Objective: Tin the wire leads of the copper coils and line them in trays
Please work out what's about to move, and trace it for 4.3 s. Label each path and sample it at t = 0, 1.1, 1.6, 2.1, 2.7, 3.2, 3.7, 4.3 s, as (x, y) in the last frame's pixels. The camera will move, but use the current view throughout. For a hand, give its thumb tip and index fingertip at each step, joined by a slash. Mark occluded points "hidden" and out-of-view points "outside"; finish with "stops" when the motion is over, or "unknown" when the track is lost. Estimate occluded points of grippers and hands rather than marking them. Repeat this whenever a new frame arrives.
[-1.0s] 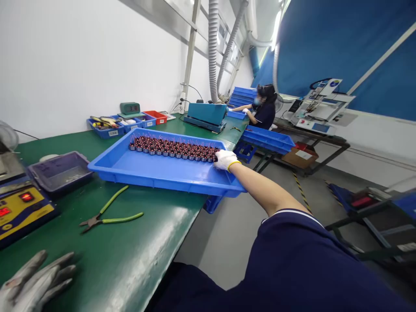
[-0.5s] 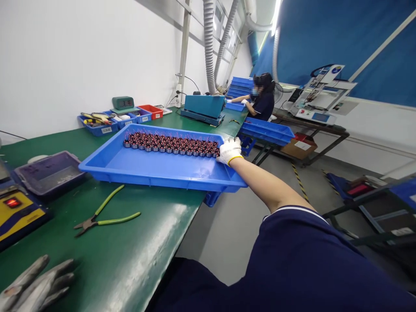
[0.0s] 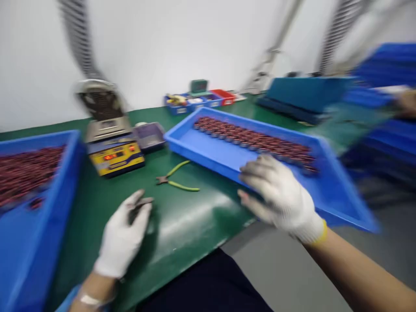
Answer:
copper coil with wire leads: hidden hidden hidden (124, 192) (129, 198) (150, 202) (151, 203) (153, 197)
right hand: (239, 187)/(237, 176) (167, 207)/(169, 171) (169, 198)/(168, 175) (169, 193)/(168, 177) (165, 198)/(165, 171) (150, 210)/(148, 195) (151, 210)/(149, 195) (151, 206)/(152, 189)

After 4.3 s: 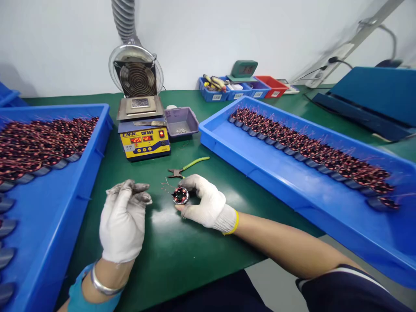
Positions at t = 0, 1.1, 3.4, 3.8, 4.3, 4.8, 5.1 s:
copper coil with wire leads: (181, 196) (127, 74) (144, 71) (168, 141) (192, 183) stops
left hand: (135, 183)/(131, 184) (183, 213)/(182, 198) (182, 210)/(182, 195) (146, 179)/(135, 169) (175, 198)/(170, 189) (173, 200)/(172, 196) (172, 199)/(171, 198)
right hand: (178, 206)/(180, 186) (119, 79)/(132, 77) (130, 61)/(141, 74) (154, 125)/(161, 137) (185, 169)/(190, 180) (184, 173)/(190, 184) (184, 176)/(188, 186)

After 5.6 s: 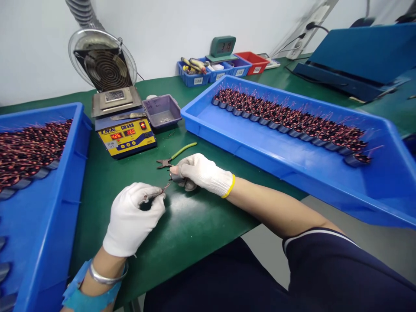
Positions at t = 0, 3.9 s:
left hand: (158, 193)/(160, 193) outside
right hand: (169, 168)/(179, 179) (216, 218)/(204, 208)

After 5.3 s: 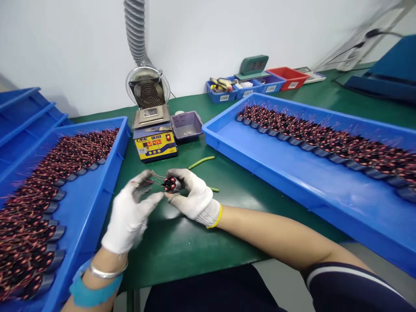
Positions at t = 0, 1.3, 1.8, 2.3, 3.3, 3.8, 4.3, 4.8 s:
copper coil with wire leads: (171, 184) (143, 93) (145, 92) (161, 175) (162, 187) (165, 189) (171, 165) (149, 90)
left hand: (161, 187)/(149, 170) (186, 186)/(181, 170) (178, 177)/(175, 167) (144, 170)/(158, 161) (142, 169)/(144, 169) (147, 168)/(145, 170) (135, 169)/(153, 169) (185, 190)/(183, 181)
right hand: (167, 193)/(167, 172) (137, 92)/(147, 91) (138, 93)/(147, 91) (157, 185)/(155, 167) (158, 198)/(162, 179) (163, 199)/(164, 180) (167, 173)/(168, 153) (139, 91)/(151, 87)

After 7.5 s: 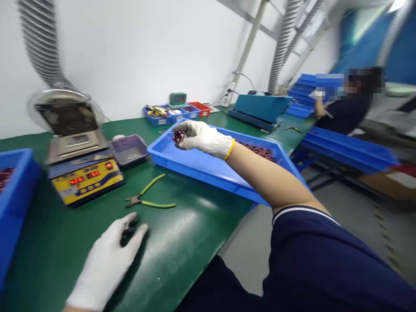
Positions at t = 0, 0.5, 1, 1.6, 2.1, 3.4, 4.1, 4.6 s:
copper coil with wire leads: (178, 137) (256, 160) hidden hidden hidden hidden hidden hidden
right hand: (178, 143)/(170, 130) (251, 165)/(257, 159) (222, 178)/(221, 165) (98, 293)/(82, 291) (110, 282)/(96, 277) (107, 232)/(109, 211) (106, 237)/(113, 215) (108, 233)/(115, 212)

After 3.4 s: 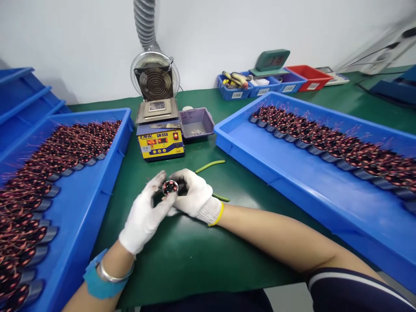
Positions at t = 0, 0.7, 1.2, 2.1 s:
copper coil with wire leads: (170, 188) (171, 192) (173, 191) (155, 75)
left hand: (170, 191)/(164, 174) (161, 186)/(155, 185) (163, 184)/(154, 180) (184, 205)/(180, 187)
right hand: (165, 197)/(169, 179) (164, 200)/(171, 183) (166, 198)/(173, 182) (150, 86)/(155, 83)

